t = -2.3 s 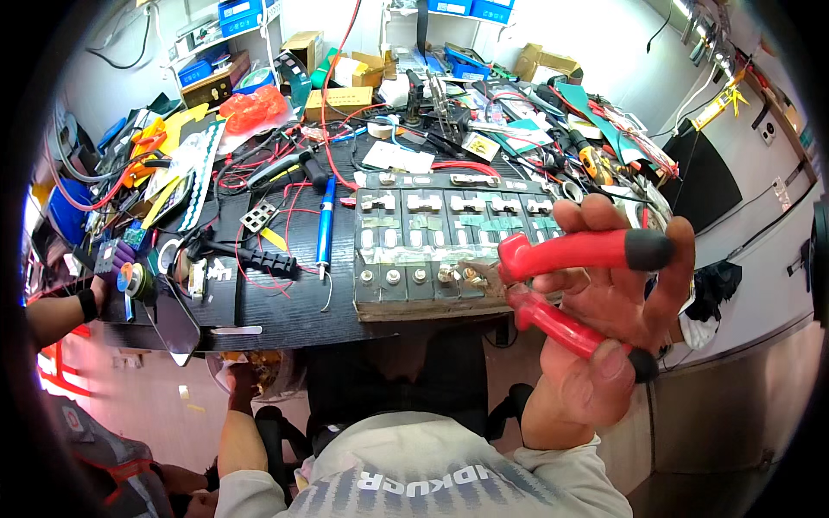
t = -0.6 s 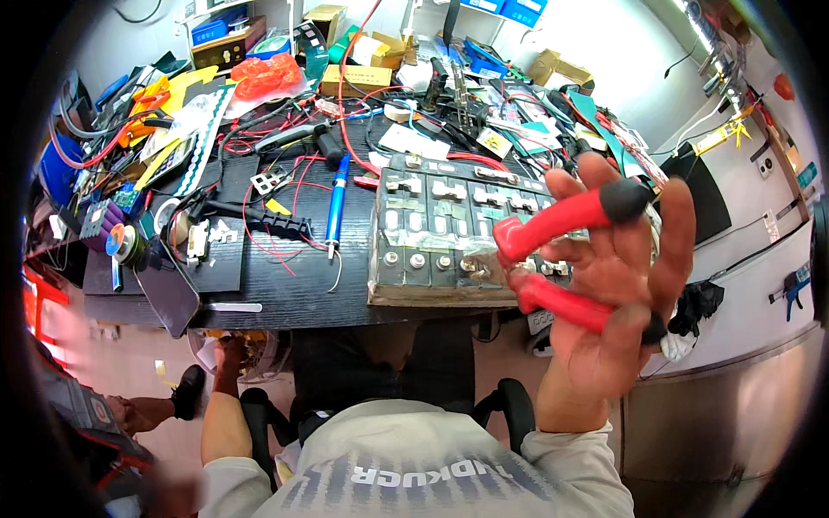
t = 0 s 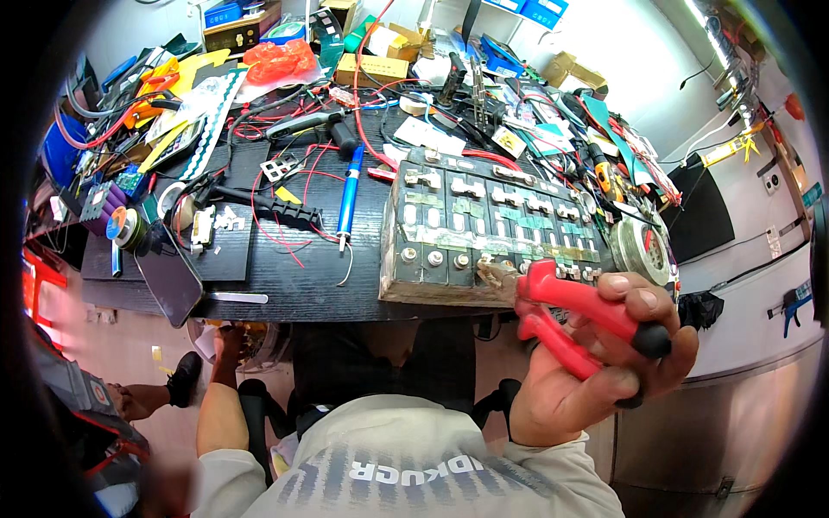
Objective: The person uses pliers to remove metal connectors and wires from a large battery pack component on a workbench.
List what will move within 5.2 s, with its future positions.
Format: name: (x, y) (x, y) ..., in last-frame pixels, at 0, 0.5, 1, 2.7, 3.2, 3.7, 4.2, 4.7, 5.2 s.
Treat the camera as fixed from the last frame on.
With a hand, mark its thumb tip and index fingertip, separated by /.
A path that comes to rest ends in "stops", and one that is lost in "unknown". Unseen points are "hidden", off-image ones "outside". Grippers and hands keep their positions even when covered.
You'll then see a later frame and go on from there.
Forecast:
red-handled pliers: (560, 308) (580, 252) (598, 281) (786, 189) (619, 254) (595, 251) (593, 267) (589, 251) (571, 217)
small metal connector: (487, 265) (490, 265) (531, 270) (520, 278) (520, 278) (520, 278) (517, 267) (512, 265) (505, 267)
left hand: (240, 325)/(242, 327) (238, 328)/(238, 326) (254, 343)/(245, 330) (454, 241)/(436, 229) (479, 282)/(485, 245) (474, 281)/(488, 251) (477, 281)/(484, 247) (480, 283)/(483, 250) (469, 292)/(476, 243)
right hand: (633, 407)/(702, 318) (688, 215)/(684, 178) (635, 292)/(691, 193) unknown

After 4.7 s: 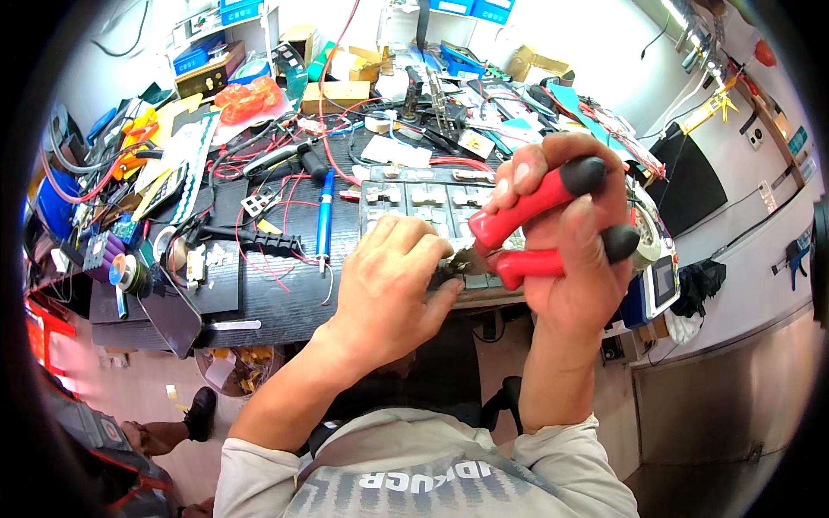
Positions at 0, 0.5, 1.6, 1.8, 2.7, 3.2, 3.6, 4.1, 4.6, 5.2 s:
red-handled pliers: (521, 238) (497, 209) (440, 198) (482, 203) (569, 216) (491, 193) (518, 195) (507, 225) (503, 221) (501, 254)
left hand: (449, 285)/(445, 254) (439, 295)/(436, 249) (442, 297)/(433, 250) (440, 295)/(440, 241) (448, 300)/(456, 238) (419, 298)/(441, 226) (434, 294)/(453, 222) (437, 299)/(442, 248) (436, 302)/(446, 245) (434, 301)/(440, 262)
right hand: (591, 214)/(551, 132) (529, 128)/(481, 124) (386, 132)/(362, 162) (532, 128)/(429, 94) (557, 171)/(527, 155) (506, 85)/(483, 117) (550, 106)/(512, 102) (549, 184)/(480, 108) (556, 208)/(493, 103) (495, 343)/(466, 226)

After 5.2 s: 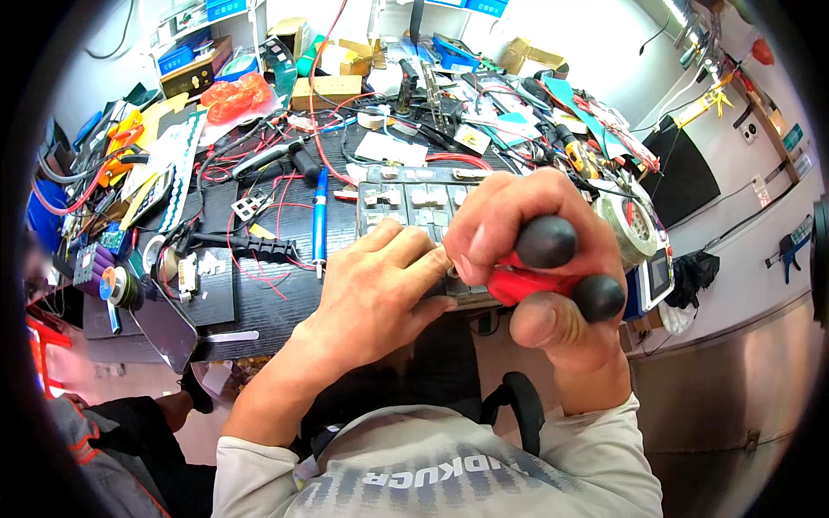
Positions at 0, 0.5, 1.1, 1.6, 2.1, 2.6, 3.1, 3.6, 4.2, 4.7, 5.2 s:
red-handled pliers: (528, 275) (532, 224) (526, 226) (513, 255) (804, 296) (557, 349) (557, 341) (565, 260) (577, 340) (499, 384) (491, 383)
small metal connector: (459, 273) (455, 277) (451, 278) (441, 285) (710, 211) (463, 387) (440, 378) (412, 369) (422, 362) (446, 369) (442, 373)
left hand: (439, 305)/(445, 266) (443, 302)/(462, 237) (442, 303)/(455, 228) (439, 303)/(448, 233) (429, 299)/(438, 242) (448, 395)/(455, 378) (429, 379)/(427, 376) (402, 364)/(402, 365) (410, 355)/(412, 357) (432, 358)/(441, 360) (432, 362)/(440, 367)
right hand: (528, 371)/(486, 240) (605, 142)/(547, 154) (589, 158)/(523, 102) (554, 185)/(539, 169) unknown

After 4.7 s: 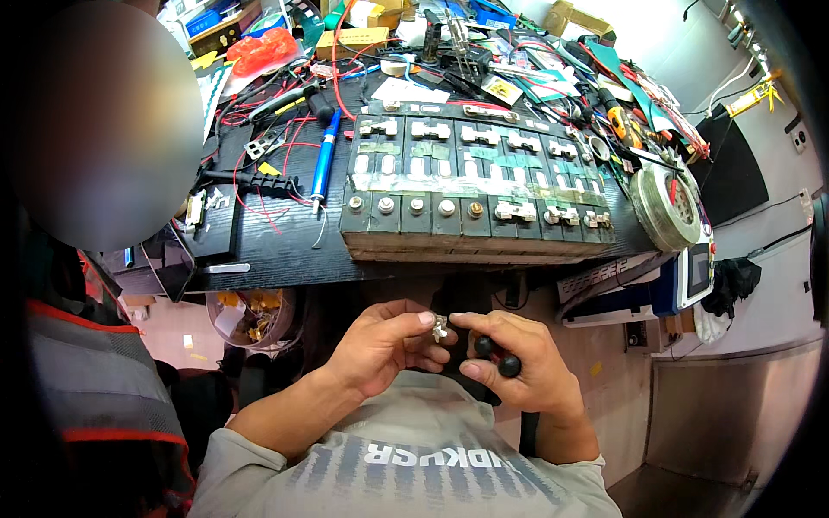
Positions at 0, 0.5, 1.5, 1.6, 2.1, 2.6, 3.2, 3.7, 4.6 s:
red-handled pliers: (494, 355) (484, 352) (474, 313) (479, 296) (583, 312) (630, 224) (599, 245) (577, 241) (592, 192)
left hand: (425, 314)/(436, 319) (424, 319)/(434, 326) (251, 311)/(245, 311) (255, 317)/(254, 320) (262, 318)/(259, 308) (339, 359)/(339, 334) (445, 369)/(465, 337) (481, 356)/(521, 302) (497, 351)/(473, 324)
right hand: (464, 371)/(461, 321) (456, 372)/(448, 322) (446, 336)/(463, 223) (441, 315)/(446, 241) (618, 324)/(605, 233) (746, 246)/(748, 137) (676, 324)/(751, 218) (643, 348)/(730, 229) (712, 166)/(702, 113)

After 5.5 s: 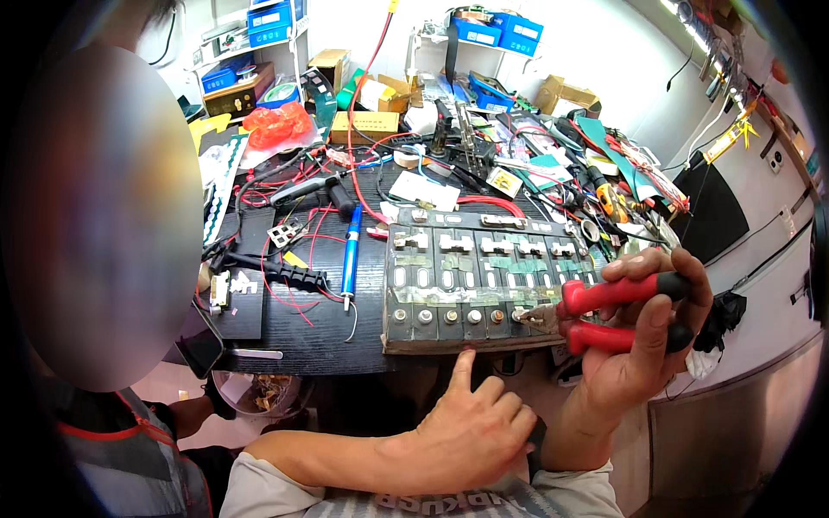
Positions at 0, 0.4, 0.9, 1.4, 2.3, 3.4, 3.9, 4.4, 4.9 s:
red-handled pliers: (593, 317) (593, 321) (588, 321) (590, 320) (625, 327) (597, 330) (584, 336) (600, 296) (572, 292)
left hand: (524, 446)/(512, 420) (524, 452)/(522, 420) (530, 419)/(513, 393) (538, 432)/(526, 404) (544, 446)/(528, 422) (532, 443)/(542, 402) (519, 415)/(539, 362) (511, 405)/(540, 349) (512, 409)/(533, 360)
right hand: (669, 310)/(680, 250) (667, 311)/(682, 252) (667, 312)/(682, 250) (665, 311)/(680, 251) (727, 339)/(731, 257) (674, 363)/(696, 256) (575, 368)/(622, 277) (666, 245)/(669, 233) (608, 273)/(614, 169)

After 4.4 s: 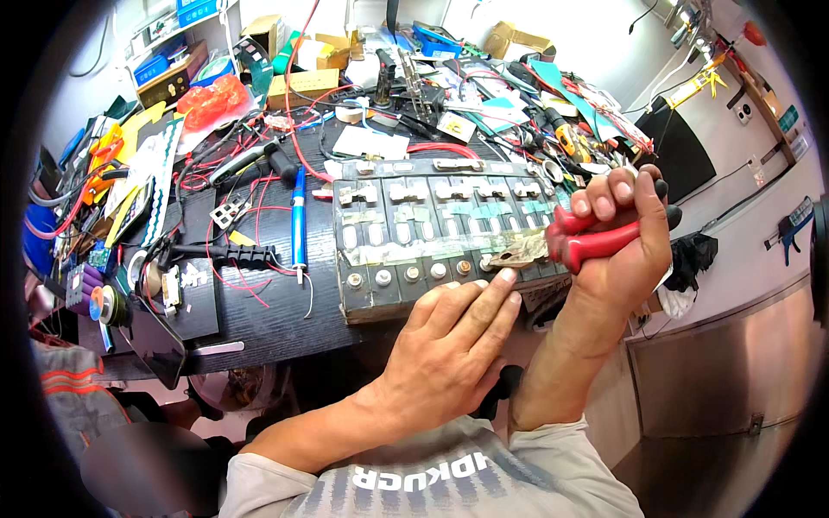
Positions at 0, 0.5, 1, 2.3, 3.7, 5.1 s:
red-handled pliers: (576, 237) (551, 233) (546, 260) (530, 267) (551, 250) (560, 232)
left hand: (492, 363)/(516, 299) (494, 367)/(509, 312) stops
right hand: (645, 179)/(648, 168) (594, 207)/(586, 94) (531, 259)/(583, 175) (548, 322)/(683, 142) (588, 221)/(652, 135) (582, 178)/(649, 117)

